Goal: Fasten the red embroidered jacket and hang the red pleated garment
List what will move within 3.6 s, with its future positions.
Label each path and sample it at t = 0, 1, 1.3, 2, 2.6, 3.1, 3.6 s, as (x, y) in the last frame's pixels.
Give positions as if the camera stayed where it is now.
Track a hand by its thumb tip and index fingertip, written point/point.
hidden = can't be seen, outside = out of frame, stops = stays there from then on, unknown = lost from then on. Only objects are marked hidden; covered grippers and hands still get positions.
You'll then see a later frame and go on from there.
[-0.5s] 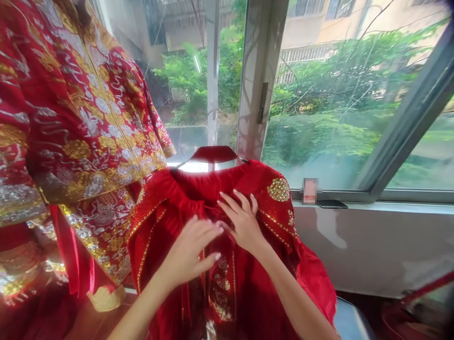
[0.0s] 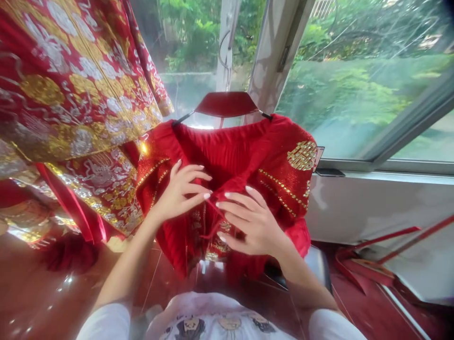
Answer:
red pleated garment with gold embroidery: (223, 189) (217, 188) (218, 189) (218, 194) (215, 201) (216, 201) (221, 206)
left hand: (209, 194)/(209, 199) (204, 186)/(201, 192) (205, 187)/(205, 194) (196, 192)/(193, 199) (177, 153)/(153, 131) (146, 147)/(145, 132) (144, 152)/(150, 152)
right hand: (220, 232)/(222, 222) (209, 187)/(206, 197) (209, 191)/(207, 202) (203, 216)/(204, 229) (265, 150)/(291, 136) (296, 146)/(293, 134) (300, 144)/(293, 147)

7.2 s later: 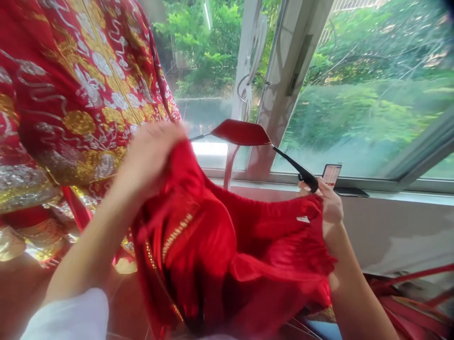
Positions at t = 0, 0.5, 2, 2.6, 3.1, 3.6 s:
red pleated garment with gold embroidery: (231, 250) (237, 238) (237, 236) (234, 225) (235, 227) (235, 235)
left hand: (183, 129)/(173, 150) (279, 152)/(264, 143) (311, 145)/(286, 150) (293, 144)/(280, 148) (225, 126)/(218, 122) (183, 150)/(173, 163)
right hand: (313, 178)/(308, 192) (332, 173)/(320, 186) (343, 151)/(373, 153) (281, 144)/(278, 144) (285, 151)/(276, 145) (268, 151)/(282, 158)

